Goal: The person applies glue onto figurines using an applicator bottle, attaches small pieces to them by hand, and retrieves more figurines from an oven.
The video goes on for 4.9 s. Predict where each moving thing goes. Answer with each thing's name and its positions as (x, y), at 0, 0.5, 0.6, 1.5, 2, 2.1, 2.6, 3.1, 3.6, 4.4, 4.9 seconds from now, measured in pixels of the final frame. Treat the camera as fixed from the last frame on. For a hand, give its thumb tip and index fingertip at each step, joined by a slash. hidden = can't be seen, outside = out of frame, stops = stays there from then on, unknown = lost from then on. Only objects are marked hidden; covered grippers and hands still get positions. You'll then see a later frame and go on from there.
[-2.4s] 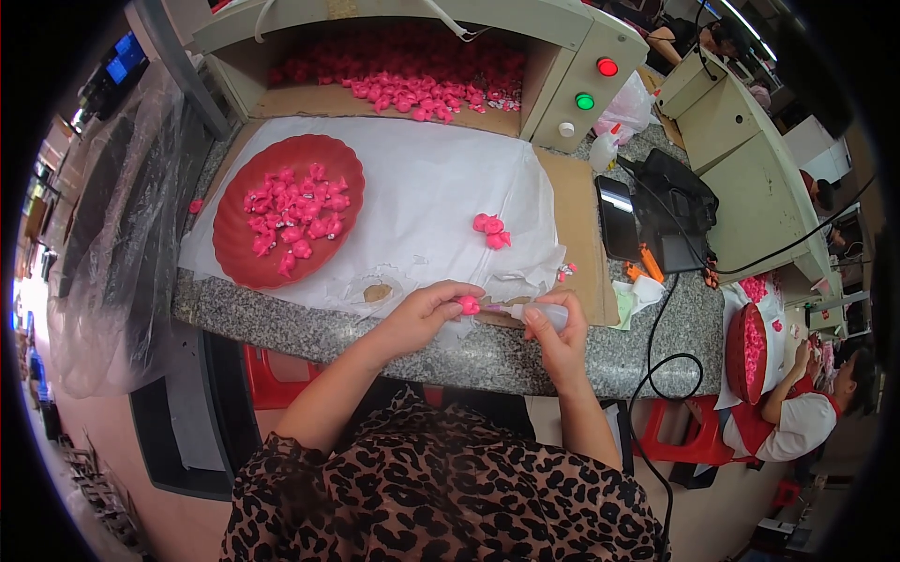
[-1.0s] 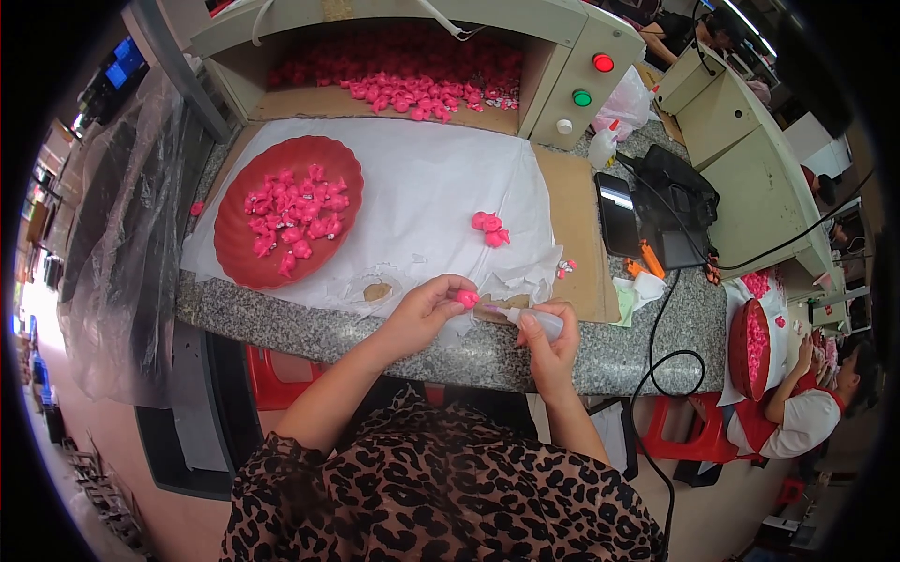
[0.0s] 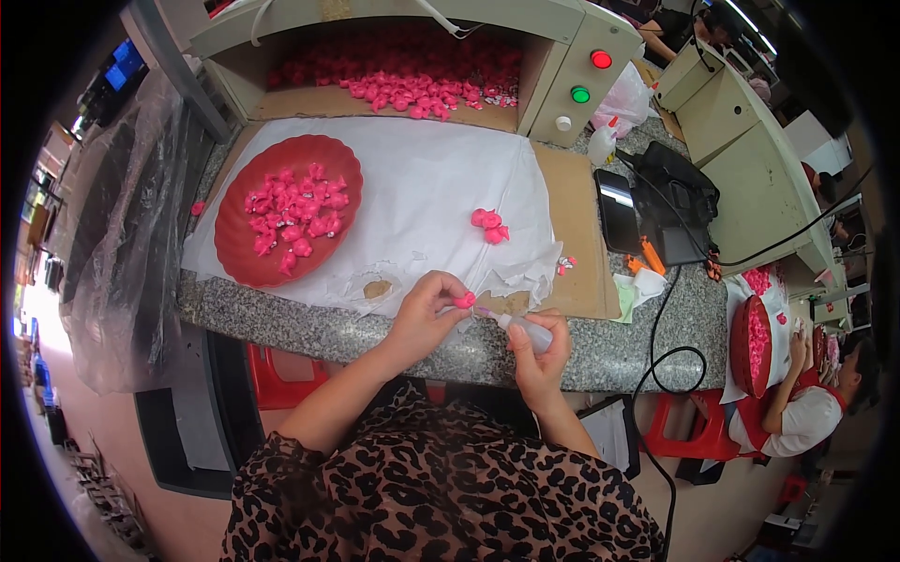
translucent glue applicator bottle: (529, 333) (559, 317) (568, 314) (582, 264) (554, 332) (549, 334) (547, 330) (541, 330) (542, 327) (535, 332) (536, 333)
pink figurine: (464, 299) (471, 300) (478, 300) (504, 310) stops
small pink and white piece: hidden hidden hidden hidden (530, 312) (524, 312) (515, 317) (513, 318) hidden hidden hidden
left hand: (469, 316)/(461, 299) (479, 318)/(466, 303) (488, 318)/(475, 303) (507, 327)/(515, 304) (509, 325)/(514, 304) (510, 326)/(514, 303) (508, 330)/(514, 307) (511, 334)/(517, 311) (512, 327)/(528, 316) (516, 320)/(529, 317) (522, 323)/(531, 320)
right hand: (517, 330)/(529, 325) (555, 319)/(552, 299) (572, 314)/(568, 294) (572, 267)/(577, 261) (541, 313)/(537, 311) (536, 316)/(531, 313) (526, 318)/(524, 316) (520, 320)/(514, 315) (522, 322)/(516, 319) (524, 317)/(516, 325) (527, 315)/(516, 324)

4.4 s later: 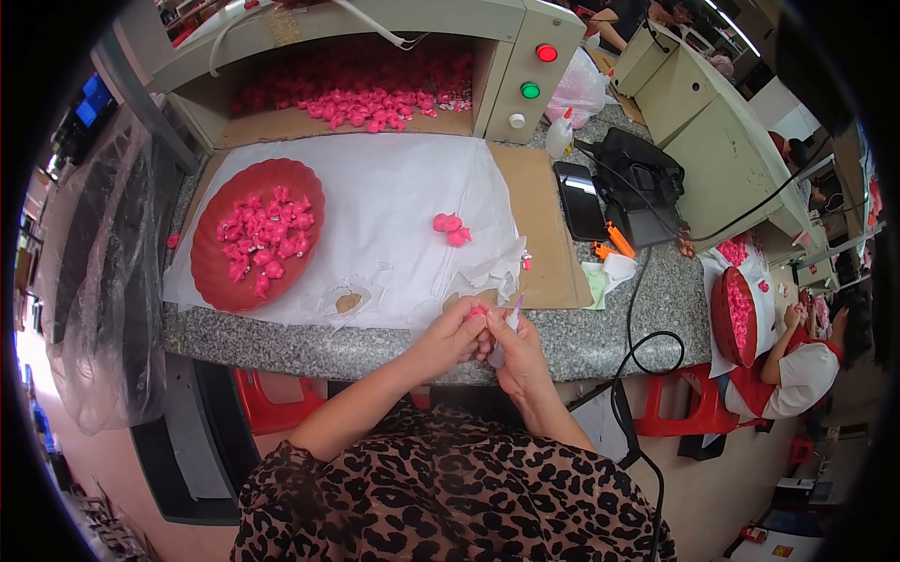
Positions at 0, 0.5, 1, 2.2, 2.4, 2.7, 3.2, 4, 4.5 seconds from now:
translucent glue applicator bottle: (508, 327) (508, 328) (505, 326) (498, 336) (499, 335) (498, 328) (538, 304) (514, 324) (514, 324)
pink figurine: (453, 223) (453, 223) (453, 223) (453, 223) (452, 227) (431, 235) (455, 288) (450, 293) (449, 294)
left hand: (486, 318)/(499, 314) (493, 320)/(503, 317) (484, 313)/(492, 309) (441, 234)/(447, 199) (444, 243)/(463, 224) (438, 255)/(437, 238) (463, 300)/(459, 284) (458, 306)/(455, 291) (457, 306)/(455, 290)
right hand: (495, 315)/(488, 323) (497, 312)/(488, 323) (499, 305)/(493, 318) (504, 317)/(494, 315) (506, 316)/(494, 315) (504, 316)/(495, 309) (537, 302)/(539, 292) (500, 325)/(515, 315) (499, 325)/(514, 316)

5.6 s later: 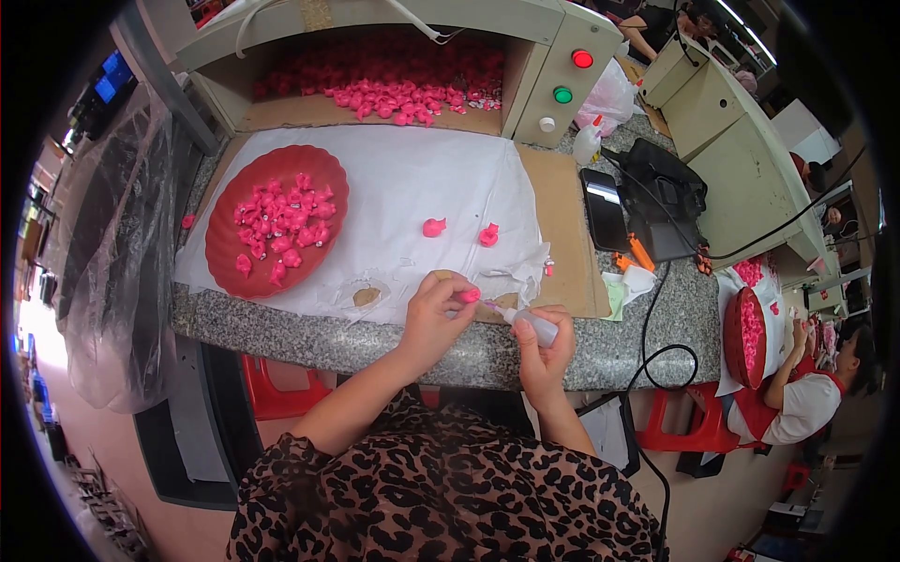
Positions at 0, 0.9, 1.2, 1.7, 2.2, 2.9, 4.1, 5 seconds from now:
translucent glue applicator bottle: hidden (546, 299) (545, 300) (544, 303) (543, 309) (542, 317) (529, 333) (589, 288)
left hand: (474, 307)/(474, 291) (468, 310)/(482, 297) (468, 310)/(483, 296) (466, 309)/(484, 297) (468, 314)/(482, 300) (467, 312)/(478, 297) (467, 317)/(460, 303) (485, 306)/(478, 299)

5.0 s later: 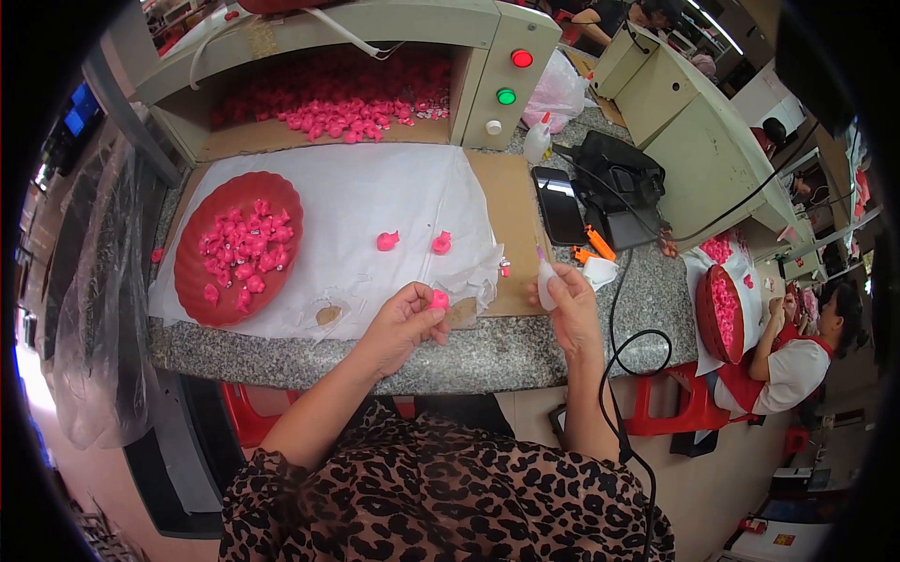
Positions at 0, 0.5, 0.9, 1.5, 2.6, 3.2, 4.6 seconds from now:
translucent glue applicator bottle: (547, 284) (549, 283) (524, 277) (489, 337) (496, 326) (508, 328) (503, 347)
pink figurine: (439, 301) (438, 306) (438, 309) (445, 317) (448, 323) (429, 304) (423, 299)
small pink and white piece: (505, 273) (505, 273) (503, 275) (462, 320) (463, 326) (455, 360) (477, 346)
left hand: (443, 313)/(436, 307) (442, 319)/(438, 309) (444, 324)/(441, 305) (450, 330)/(449, 310) (454, 335)/(455, 318) (433, 312)/(432, 295) (426, 308)/(426, 292)
right hand: (550, 281)/(545, 271) (528, 286)/(530, 266) (514, 280)/(512, 271) (472, 321)/(471, 324) (469, 326)/(474, 330) (485, 329)/(486, 329) (479, 351)/(488, 348)

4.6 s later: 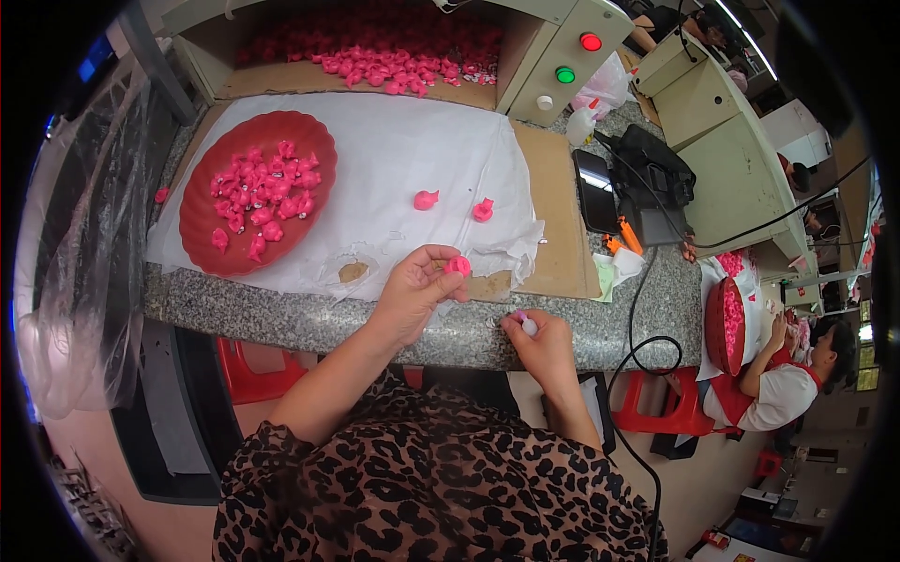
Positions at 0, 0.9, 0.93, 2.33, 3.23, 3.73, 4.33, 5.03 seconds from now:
translucent glue applicator bottle: (529, 326) (525, 301) (525, 301) (503, 318) (511, 308) (504, 314) (503, 315) (491, 313)
pink figurine: (458, 267) (470, 287) (470, 288) (478, 288) (476, 287) (480, 281) (459, 276) hidden
pink figurine: (425, 200) (425, 200) (425, 200) (425, 200) (425, 200) (425, 200) (425, 200) (442, 225)
small pink and white piece: (503, 322) (484, 283) (484, 284) (485, 296) hidden hidden hidden hidden
left hand: (461, 277)/(462, 259) (478, 300)/(475, 279) (478, 301)/(476, 280) (483, 293)/(495, 294) (490, 295)/(495, 297) (476, 287)/(489, 294) (448, 271)/(477, 287) (419, 217)/(442, 197)
right hand: (505, 327)/(513, 325) (495, 292)/(493, 292) (495, 292)/(493, 293) (496, 293)/(484, 296) (496, 291)/(480, 295) (502, 284)/(494, 297) (496, 288)/(489, 297) (501, 296)/(490, 292)

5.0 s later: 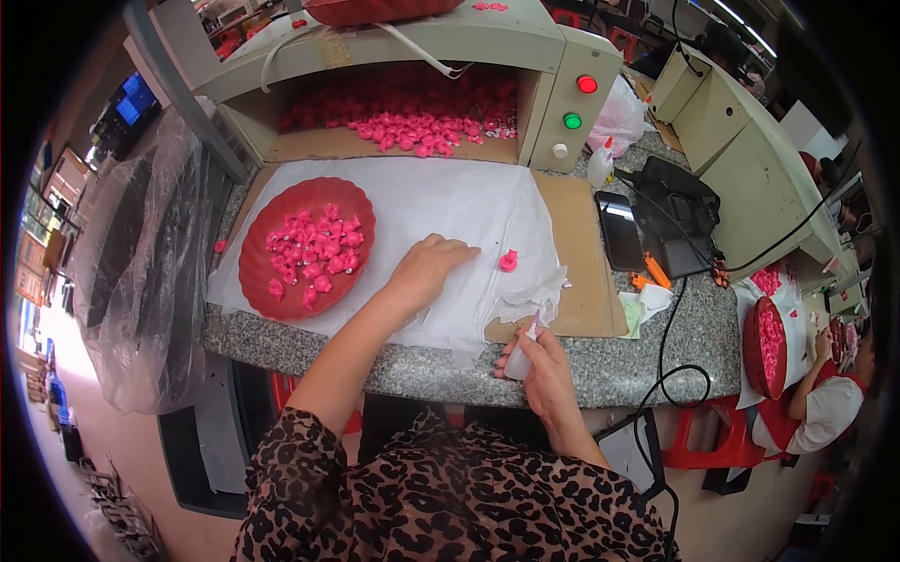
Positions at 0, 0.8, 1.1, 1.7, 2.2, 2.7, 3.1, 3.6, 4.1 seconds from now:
translucent glue applicator bottle: (522, 355) (572, 317) (560, 325) (551, 339) (548, 341) (545, 343) (545, 341) (549, 336) (555, 328)
pink figurine: (473, 276) (492, 304) (496, 311) (482, 309) (482, 310) (482, 311) (480, 310) (482, 311) (479, 320)
left hand: (455, 270)/(475, 251) (495, 318)/(497, 304) (501, 323)/(500, 308) (490, 324)/(485, 309) unknown
right hand: (530, 339)/(521, 336) (575, 316)/(572, 305) (573, 318)/(562, 312) (547, 338)/(554, 328) (541, 343)/(551, 331) (537, 344)/(548, 332) (538, 343)/(548, 331) (545, 337)/(552, 327) (550, 327)/(554, 321)

